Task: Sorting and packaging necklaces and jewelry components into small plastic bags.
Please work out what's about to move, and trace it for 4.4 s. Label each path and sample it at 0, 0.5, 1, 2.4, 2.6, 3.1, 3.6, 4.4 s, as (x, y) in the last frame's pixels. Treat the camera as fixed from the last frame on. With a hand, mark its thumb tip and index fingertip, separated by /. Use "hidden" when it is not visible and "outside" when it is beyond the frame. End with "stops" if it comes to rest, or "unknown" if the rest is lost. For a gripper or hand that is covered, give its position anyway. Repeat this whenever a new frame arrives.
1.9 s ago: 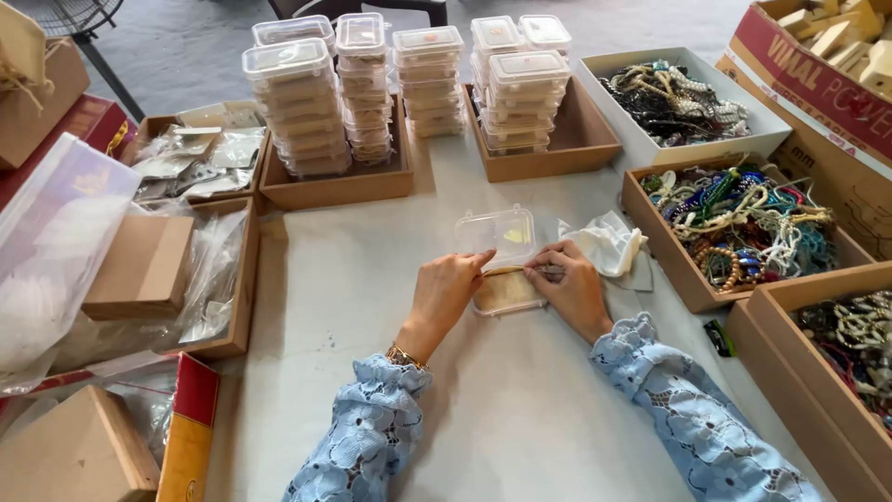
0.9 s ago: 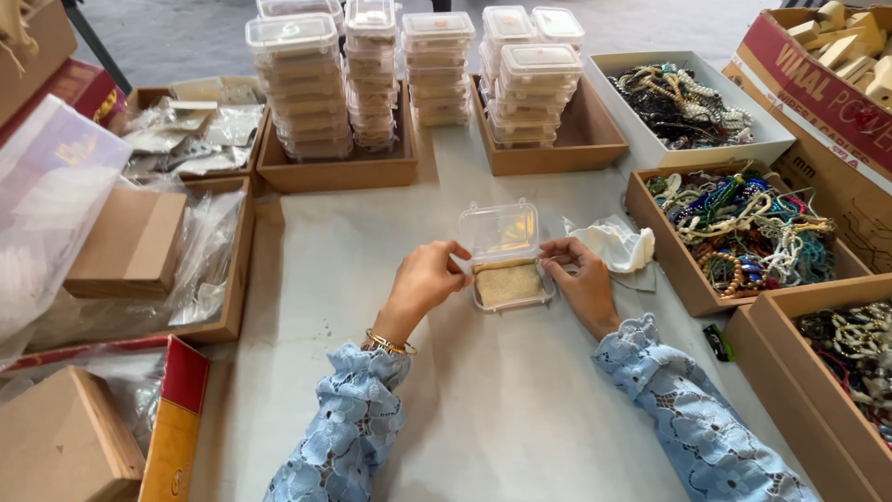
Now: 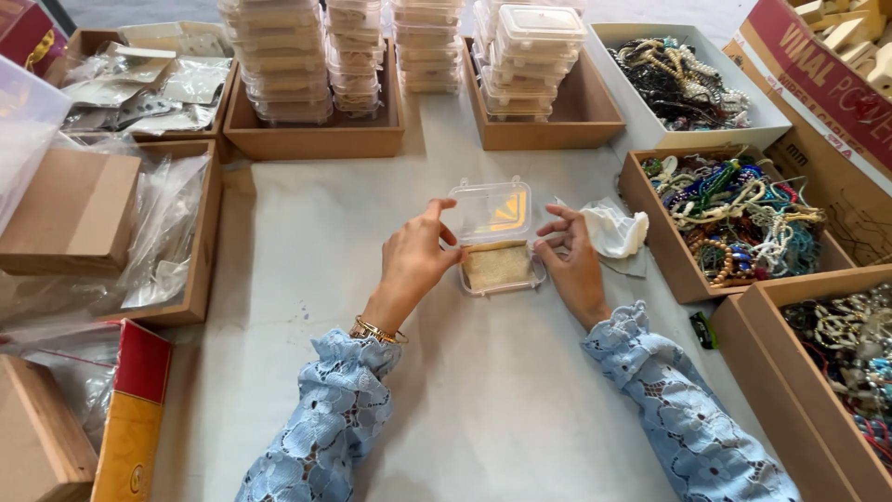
left hand: (461, 252)/(454, 202) (488, 257)/(431, 197) (465, 244)/(436, 203) (459, 236)/(446, 240) (457, 240)/(447, 240) (456, 243)/(446, 238) (456, 245)/(452, 225) (466, 242)/(461, 231)
right hand: (536, 243)/(549, 209) (557, 234)/(544, 219) (536, 239)/(547, 225) (526, 250)/(528, 217) (525, 250)/(528, 221) (521, 251)/(524, 241) (535, 251)/(544, 210) (544, 254)/(526, 239)

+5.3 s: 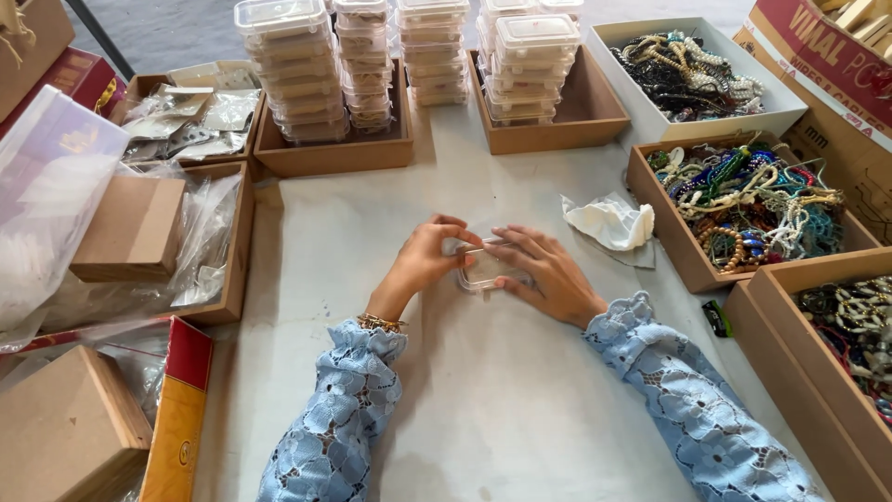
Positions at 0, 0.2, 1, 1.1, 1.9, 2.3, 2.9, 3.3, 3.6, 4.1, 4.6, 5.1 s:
crumpled white cloth: (609, 223) (609, 223) (609, 223) (609, 223) (609, 223) (609, 223) (609, 223) (609, 223) (609, 223) (605, 222) (511, 227) (485, 247)
left hand: (471, 261)/(474, 238) (476, 264)/(482, 246) (482, 293)/(476, 265) (481, 295)/(475, 264) (476, 300)/(474, 261) (475, 297)/(473, 263) (469, 282)/(474, 252) (471, 287)/(473, 258) (479, 297)/(475, 246) (485, 293)/(450, 219) stops
right hand: (498, 285)/(488, 246) (496, 293)/(487, 246) (497, 294)/(487, 246) (497, 294)/(487, 246) (497, 292)/(486, 247) (497, 293)/(486, 247) (496, 291)/(486, 246) (496, 290)/(488, 245) (496, 290)/(490, 242) (566, 234)/(572, 210) (523, 241)/(515, 208) (496, 269)/(482, 246)

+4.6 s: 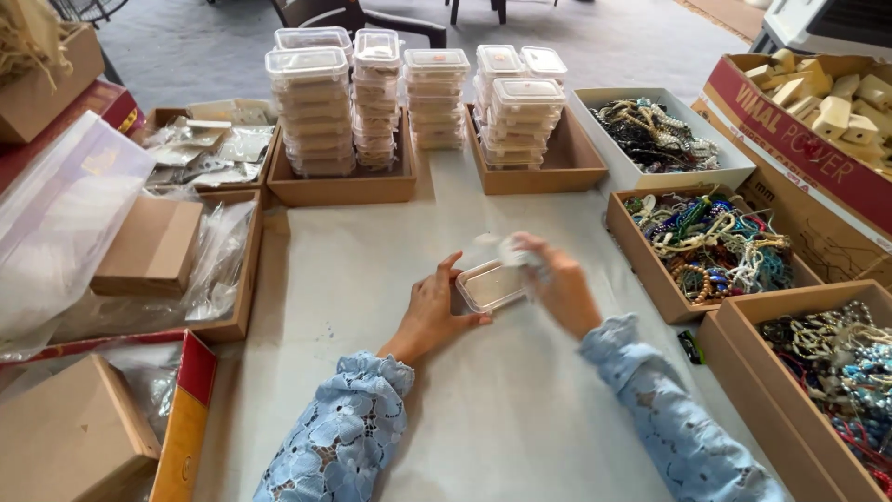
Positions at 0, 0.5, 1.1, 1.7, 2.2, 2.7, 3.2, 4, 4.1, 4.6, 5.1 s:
crumpled white cloth: (513, 255) (489, 273) (488, 280) (474, 293) (475, 290) (479, 296) (483, 302) (476, 294) stops
right hand: (523, 268)/(516, 238) (498, 294)/(485, 273) (513, 294)/(490, 273) (491, 312)/(468, 290) (499, 303)/(478, 278) (500, 304)/(485, 286) (502, 307)/(499, 297) (494, 306)/(479, 284) (482, 315)/(463, 292) (486, 319)/(468, 295) (496, 310)/(485, 290)

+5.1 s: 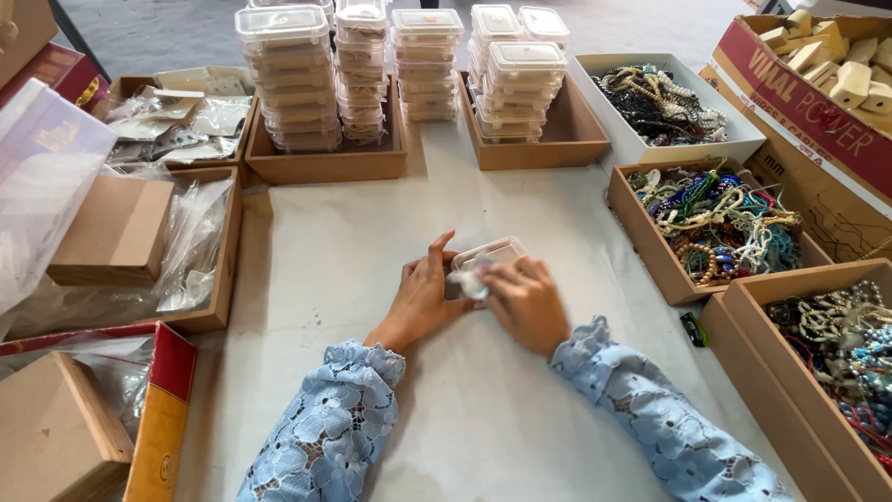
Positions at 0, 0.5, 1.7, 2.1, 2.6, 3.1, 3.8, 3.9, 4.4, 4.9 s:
small clear plastic box with hinged lid: (491, 266) (487, 270) (489, 266) (488, 269) (488, 267) (488, 269) (491, 272) (493, 273) (498, 267) (497, 209)
beige padded insert: hidden hidden hidden hidden (487, 270) (486, 272) (490, 275) (493, 275) (498, 269) (497, 213)
crumpled white cloth: (470, 283) (481, 274) (465, 287) (493, 266) (509, 270) (499, 251) (515, 258) (523, 248) (552, 246) (552, 246)
left hand: (477, 307)/(447, 230) (483, 310)/(447, 231) (472, 304)/(448, 231) (484, 310)/(450, 231) (484, 310)/(449, 231) (483, 309)/(446, 232) (482, 315)/(448, 237) (480, 314)/(450, 237) (488, 309)/(459, 233) (469, 278)/(432, 228)
right hand: (490, 295)/(479, 274) (502, 283)/(486, 265) (480, 301)/(459, 285) (508, 278)/(488, 258) (521, 267)/(512, 265) (518, 258)/(501, 233) (526, 259)/(528, 251) (538, 254)/(538, 245) (527, 242)/(526, 222) (524, 195)/(525, 168)

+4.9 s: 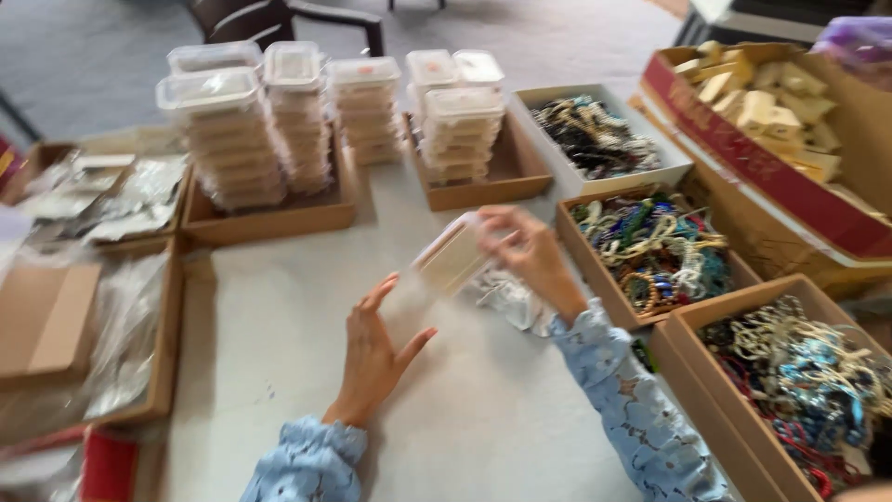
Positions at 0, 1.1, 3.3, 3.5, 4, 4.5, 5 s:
small clear plastic box with hinged lid: (457, 255) (523, 151) (465, 57) (474, 58) (447, 52) (427, 44) (430, 53)
left hand: (431, 328)/(391, 281) (520, 348)/(520, 294) stops
right hand: (483, 241)/(482, 214) (545, 144)/(558, 146) (523, 23)/(532, 19) (531, 46)/(531, 48) (474, 59)/(489, 48) (455, 63)/(459, 50) (451, 54)/(460, 49)

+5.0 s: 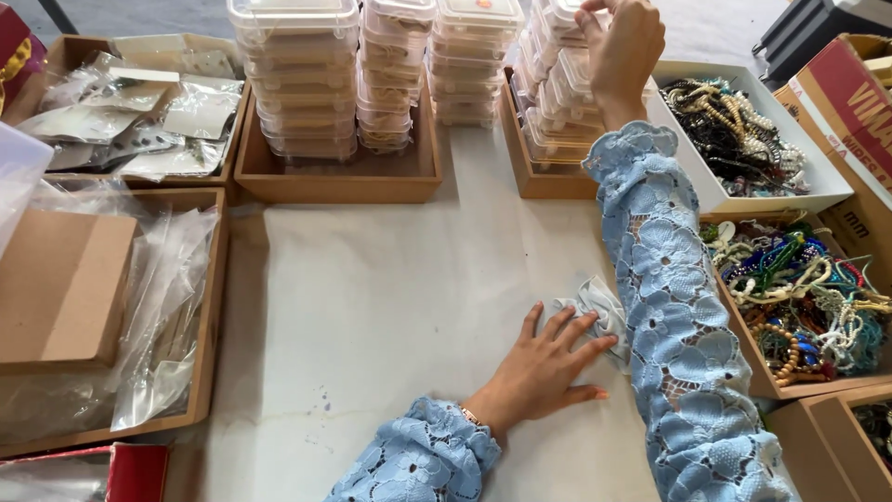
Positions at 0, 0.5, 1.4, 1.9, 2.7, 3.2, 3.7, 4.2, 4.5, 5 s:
small clear plastic box with hinged lid: (571, 11) (584, 26) (584, 26) (584, 26) hidden hidden hidden hidden hidden hidden
left hand: (605, 396)/(613, 338) (604, 396)/(614, 341) (585, 380)/(603, 347) (578, 373)/(599, 339) (573, 390)/(607, 346) (570, 420)/(611, 360) (600, 393)/(628, 353) (620, 409)/(639, 366) (608, 405)/(620, 353) (612, 406)/(624, 356)

